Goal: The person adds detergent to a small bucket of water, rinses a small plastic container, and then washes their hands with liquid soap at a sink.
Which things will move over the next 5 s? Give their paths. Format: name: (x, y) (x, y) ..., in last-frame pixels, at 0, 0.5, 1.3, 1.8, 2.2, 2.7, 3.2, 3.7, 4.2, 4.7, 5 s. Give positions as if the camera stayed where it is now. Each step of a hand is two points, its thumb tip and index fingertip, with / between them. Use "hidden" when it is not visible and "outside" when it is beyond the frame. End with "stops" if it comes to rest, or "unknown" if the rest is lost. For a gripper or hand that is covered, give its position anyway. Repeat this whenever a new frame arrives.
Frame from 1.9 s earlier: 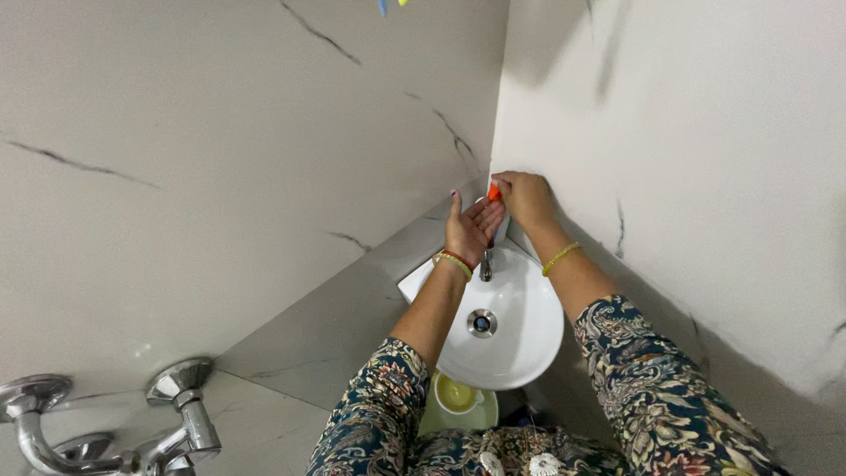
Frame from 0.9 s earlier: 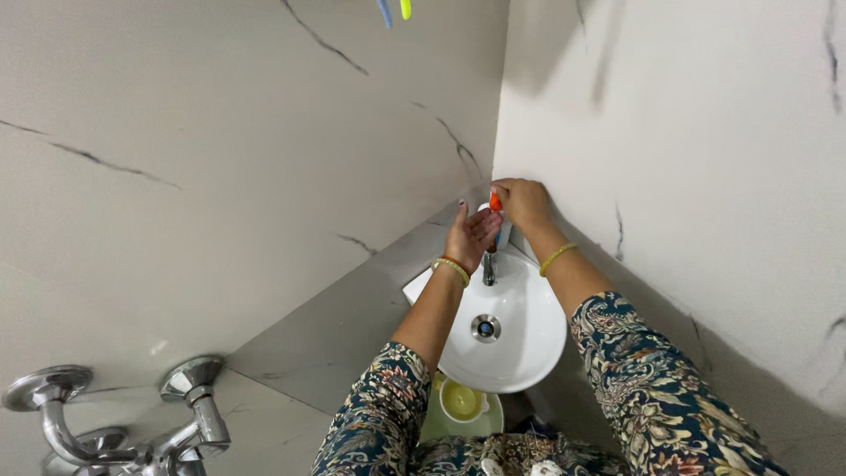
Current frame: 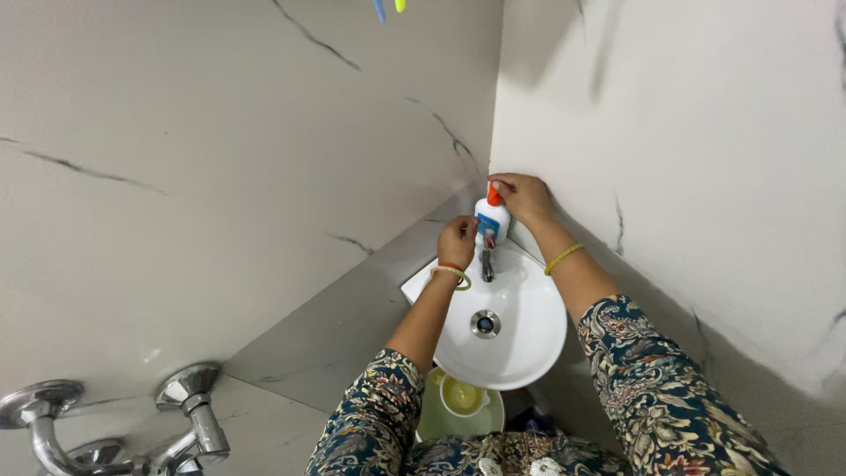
left hand: (476, 226)/(475, 221) (453, 199)/(484, 199) (484, 223)/(485, 202) (482, 221)/(486, 199) (484, 211)/(488, 203) (475, 215)/(485, 199) (469, 202)/(490, 196) stops

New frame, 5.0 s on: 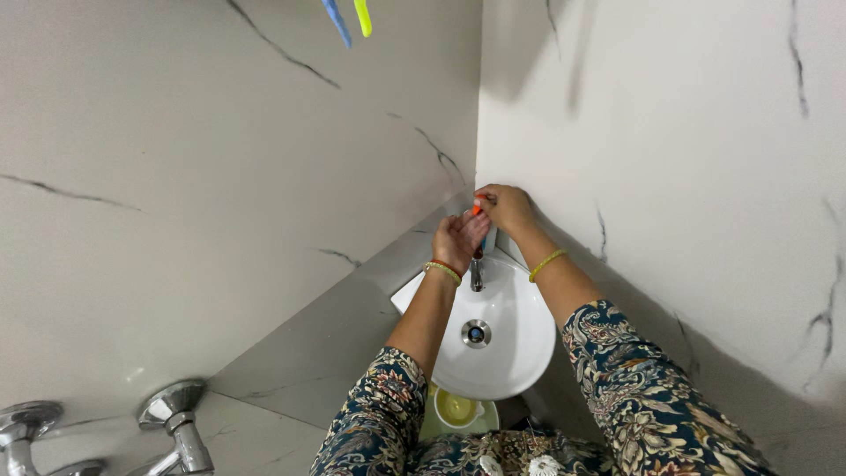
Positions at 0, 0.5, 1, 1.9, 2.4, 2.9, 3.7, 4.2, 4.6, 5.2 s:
left hand: (453, 217)/(474, 211) (449, 217)/(473, 212) (450, 217)/(474, 210) (445, 224)/(468, 217) (515, 256)/(515, 220) (537, 280)/(525, 239) (455, 245)/(448, 269) (471, 262)/(467, 268) (440, 214)/(469, 214) (441, 211)/(476, 209)
right hand: (477, 201)/(476, 194) (475, 202)/(474, 197) (477, 199)/(478, 195) (496, 192)/(494, 190) (527, 224)/(485, 207) (546, 221)/(492, 206) (462, 301)/(453, 276) (466, 280)/(473, 273) (477, 192)/(482, 191) (476, 195)/(476, 195)

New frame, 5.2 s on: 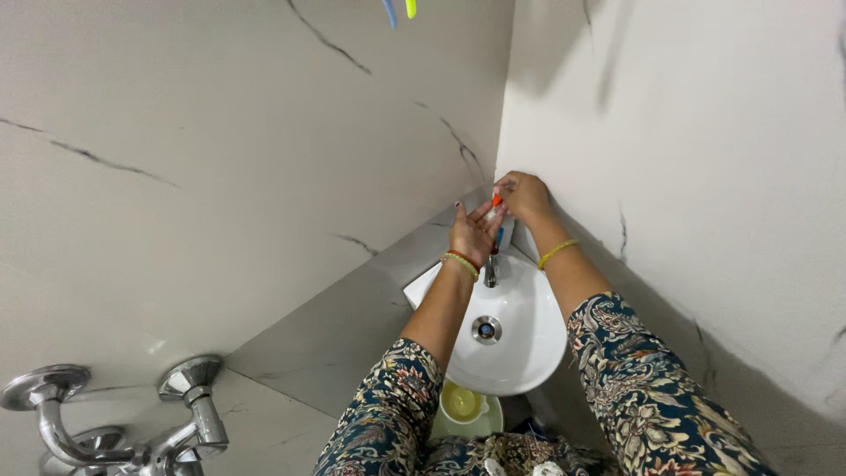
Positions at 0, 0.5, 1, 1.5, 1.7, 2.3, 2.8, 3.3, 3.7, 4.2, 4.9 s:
left hand: (458, 202)/(493, 202) (481, 216)/(516, 221) (513, 237)/(523, 202) (440, 220)/(487, 200) (473, 234)/(501, 220) (459, 226)/(470, 233) (463, 237)/(465, 265) (495, 296)/(495, 299) (444, 240)/(463, 265) (430, 261)/(445, 273) (428, 295)/(437, 292)
right hand: (494, 188)/(495, 188) (532, 211)/(502, 211) (547, 201)/(500, 182) (459, 271)/(448, 232) (494, 231)/(494, 198) (513, 242)/(464, 237) (476, 290)/(466, 267) (485, 311)/(486, 305) (472, 265)/(471, 268) (464, 296)/(451, 283) (479, 253)/(486, 279)

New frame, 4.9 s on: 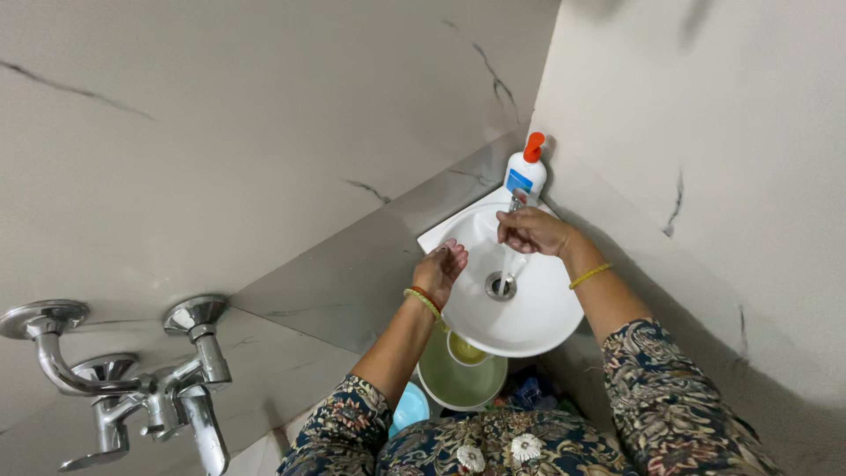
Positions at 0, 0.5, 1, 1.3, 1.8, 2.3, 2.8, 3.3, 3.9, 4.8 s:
left hand: (442, 248)/(452, 245) (489, 244)/(495, 258) (510, 243)/(516, 254) (515, 249)/(520, 250) (503, 244)/(508, 250) (502, 244)/(515, 246) (522, 250)/(510, 256) (518, 238)/(510, 250) (507, 242)/(517, 239) (509, 252)/(510, 269)
right hand: (502, 209)/(506, 238) (490, 245)/(493, 255) (516, 277)/(514, 264) (509, 264)/(507, 261) (498, 261)/(504, 258) (506, 269)/(511, 251) (500, 257)/(496, 262) (509, 242)/(480, 253) (511, 251)/(509, 250) (499, 282)/(509, 280)

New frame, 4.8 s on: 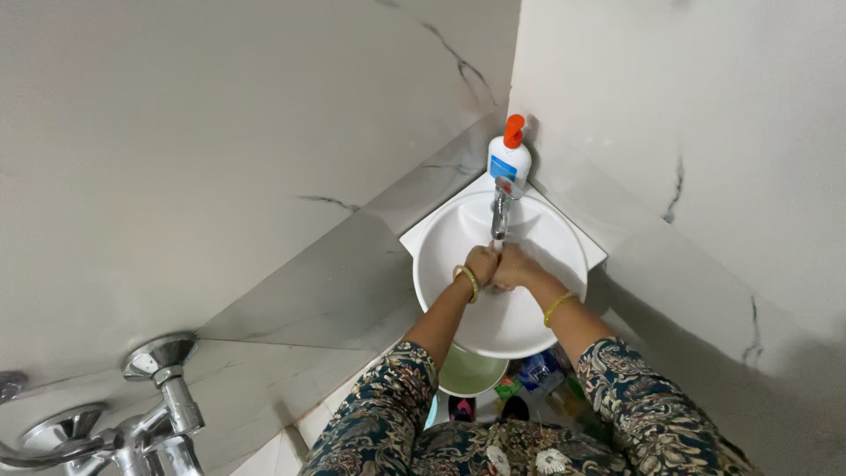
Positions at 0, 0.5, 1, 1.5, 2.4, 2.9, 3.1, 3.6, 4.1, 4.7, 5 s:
left hand: (501, 240)/(504, 257) (494, 238)/(505, 239) (505, 241)/(494, 246) (481, 233)/(491, 234) (492, 232)/(503, 248) (528, 240)/(531, 232) (522, 241)/(527, 244) (523, 243)/(531, 250) (500, 260)/(501, 264) (472, 253)/(460, 261) (477, 238)/(489, 252)
right hand: (492, 277)/(502, 272) (492, 242)/(486, 238) (507, 243)/(472, 249) (498, 246)/(496, 240) (489, 263)/(492, 260) (513, 247)/(506, 244) (511, 259)/(508, 257) (530, 266)/(530, 256) (520, 256)/(512, 263) (484, 246)/(489, 246) (487, 233)/(479, 249)

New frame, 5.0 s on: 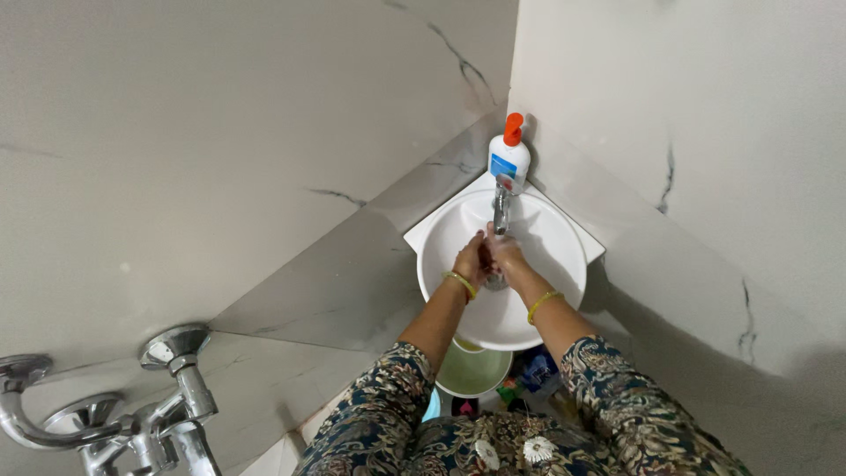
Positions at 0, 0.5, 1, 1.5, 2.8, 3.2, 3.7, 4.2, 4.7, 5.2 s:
left hand: (479, 237)/(491, 250) (488, 230)/(497, 239) (486, 222)/(506, 233) (519, 235)/(517, 243) (500, 239)/(504, 230) (496, 236)/(502, 249) (491, 238)/(502, 241) (493, 239)/(502, 242) (493, 238)/(502, 238) (500, 248)/(498, 246)
right hand: (488, 232)/(481, 247) (501, 264)/(497, 253) (492, 264)/(495, 250) (507, 231)/(492, 237) (508, 225)/(494, 229) (500, 274)/(499, 250) (488, 267)/(494, 254) (502, 235)/(493, 230) (512, 234)/(491, 240) (503, 238)/(485, 237)

